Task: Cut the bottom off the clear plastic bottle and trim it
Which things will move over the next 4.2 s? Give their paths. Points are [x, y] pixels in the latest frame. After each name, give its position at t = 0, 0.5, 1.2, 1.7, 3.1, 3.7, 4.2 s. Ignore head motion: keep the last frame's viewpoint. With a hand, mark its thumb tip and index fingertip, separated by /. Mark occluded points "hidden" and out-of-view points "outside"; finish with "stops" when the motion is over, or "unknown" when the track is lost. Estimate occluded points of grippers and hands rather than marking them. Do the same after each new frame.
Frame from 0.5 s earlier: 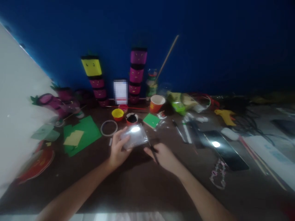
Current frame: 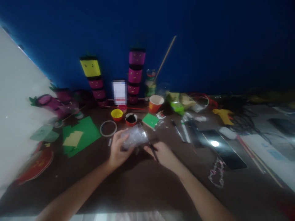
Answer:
black scissors: [152, 149] [153, 146] [156, 147] [156, 146] [159, 144] [157, 148] [156, 148]
left hand: [133, 144]/[128, 135] [134, 147]/[129, 135] [136, 150]/[129, 132] [136, 151]/[131, 132] [135, 154]/[131, 135] stops
right hand: [143, 149]/[151, 156] [145, 149]/[151, 154] [147, 150]/[159, 155] [148, 150]/[159, 155] [150, 146]/[161, 152] [148, 151]/[159, 155] [145, 150]/[157, 155]

